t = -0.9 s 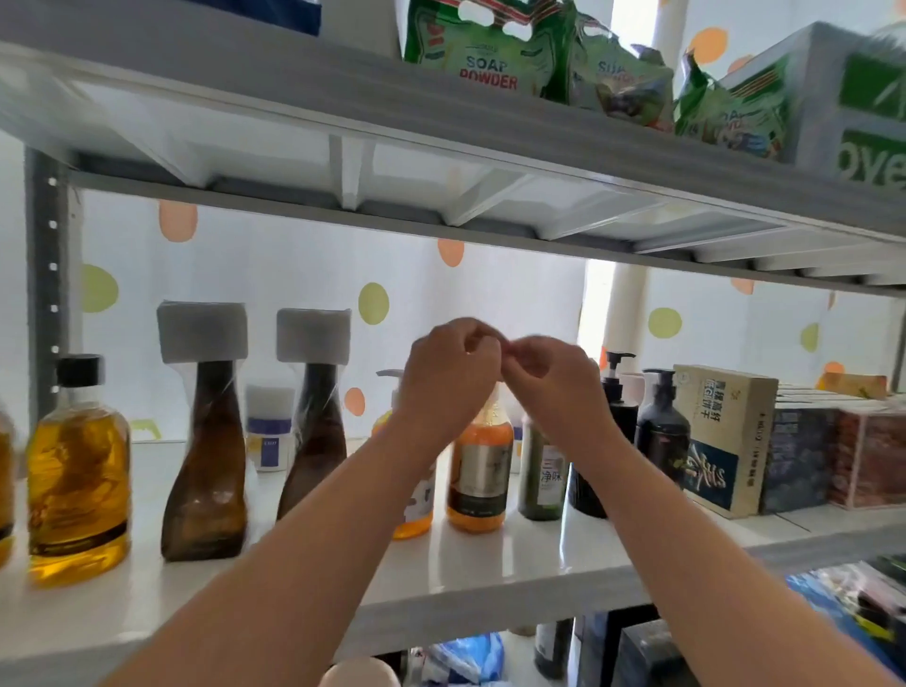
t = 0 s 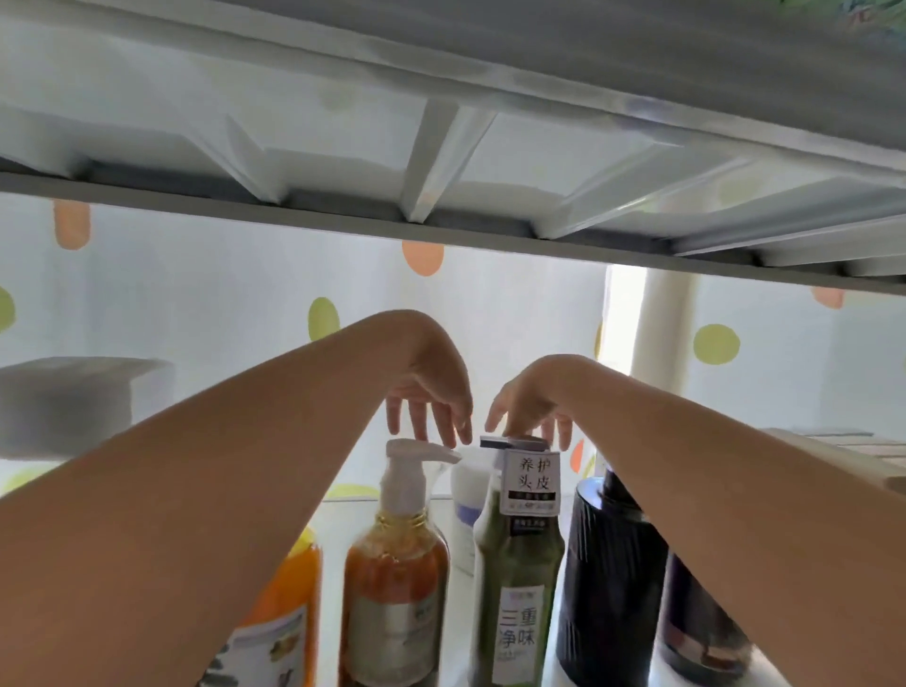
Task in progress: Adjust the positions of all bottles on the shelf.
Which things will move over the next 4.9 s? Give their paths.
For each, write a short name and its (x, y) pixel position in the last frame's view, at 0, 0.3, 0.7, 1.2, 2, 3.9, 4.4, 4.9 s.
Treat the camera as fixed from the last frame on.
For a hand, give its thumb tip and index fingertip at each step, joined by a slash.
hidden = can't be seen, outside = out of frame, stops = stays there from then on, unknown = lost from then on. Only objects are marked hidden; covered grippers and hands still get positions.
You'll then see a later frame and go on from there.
white jar with blue band: (119, 510) (119, 510) (119, 510) (119, 510) (119, 510) (119, 510) (150, 472) (177, 439)
white jar with blue band: (471, 510) (471, 510) (473, 512) (496, 481) (514, 484) stops
left hand: (454, 423)/(461, 440) (457, 435)/(463, 443) (452, 456)/(463, 461) (480, 461)/(497, 472) (453, 349)/(465, 355) (26, 401)/(8, 423) unknown
right hand: (511, 455)/(495, 429) (512, 468)/(493, 435) (512, 477)/(486, 442) (541, 458)/(540, 443) (460, 365)/(460, 366) (84, 430)/(124, 411) unknown

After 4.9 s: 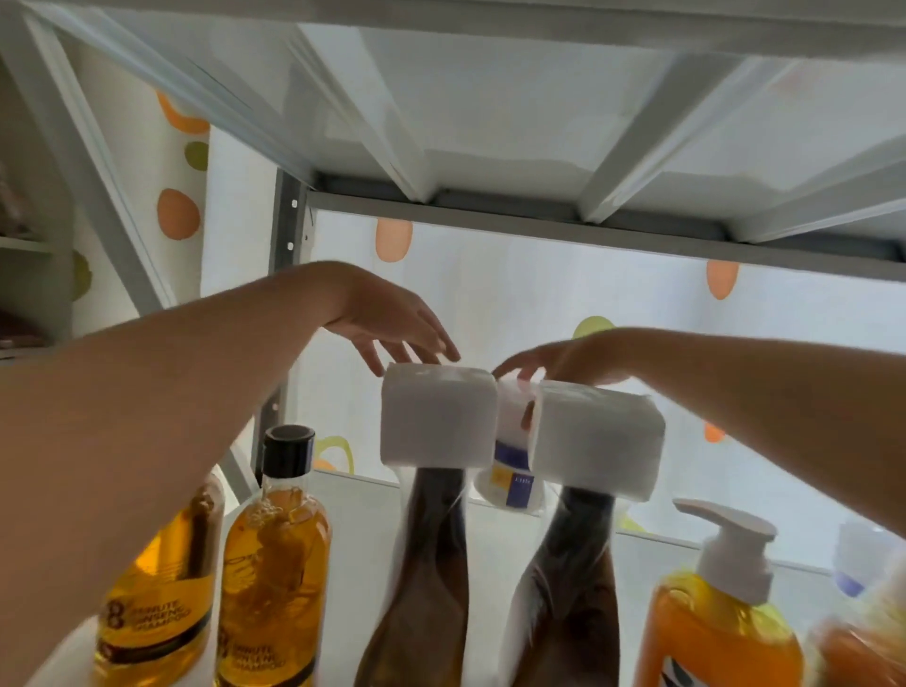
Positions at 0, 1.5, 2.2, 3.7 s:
white jar with blue band: (512, 450) (865, 476) (784, 551) (829, 578)
left hand: (439, 350)/(454, 363) (811, 401)/(749, 397) (764, 499)/(742, 493) (766, 520)/(739, 506)
right hand: (533, 414)/(493, 382) (850, 441)/(774, 374) (798, 529)/(726, 478) (828, 520)/(759, 487)

